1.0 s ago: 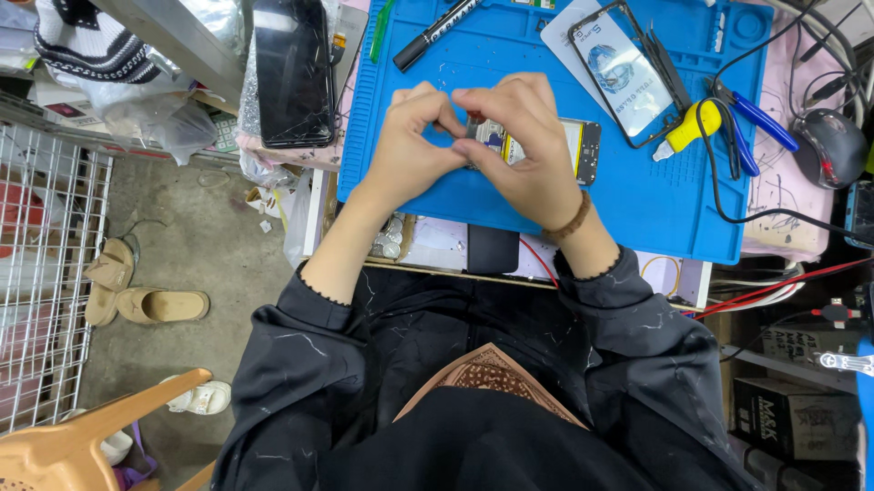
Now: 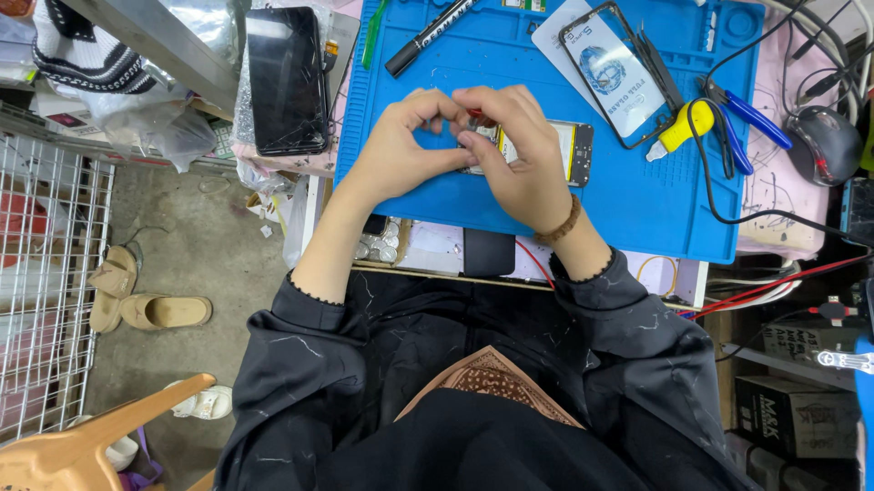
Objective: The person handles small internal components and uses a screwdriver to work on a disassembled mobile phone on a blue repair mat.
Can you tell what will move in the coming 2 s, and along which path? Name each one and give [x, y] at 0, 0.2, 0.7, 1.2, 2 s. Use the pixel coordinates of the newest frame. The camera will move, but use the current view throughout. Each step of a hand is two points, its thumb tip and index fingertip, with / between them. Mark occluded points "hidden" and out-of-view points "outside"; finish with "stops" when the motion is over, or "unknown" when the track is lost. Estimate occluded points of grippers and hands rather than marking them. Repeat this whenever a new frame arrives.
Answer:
small screwdriver with red cap: [471, 124] [467, 130] [483, 127] [555, 110] [542, 135]
left hand: [471, 159]/[462, 135] [471, 155]/[461, 137] [458, 179]/[455, 166] [423, 106]/[430, 94] [476, 193]/[473, 100]
right hand: [466, 140]/[461, 95] [471, 146]/[460, 100] [485, 130]/[493, 78] [555, 115]/[589, 70] [547, 136]/[581, 86]

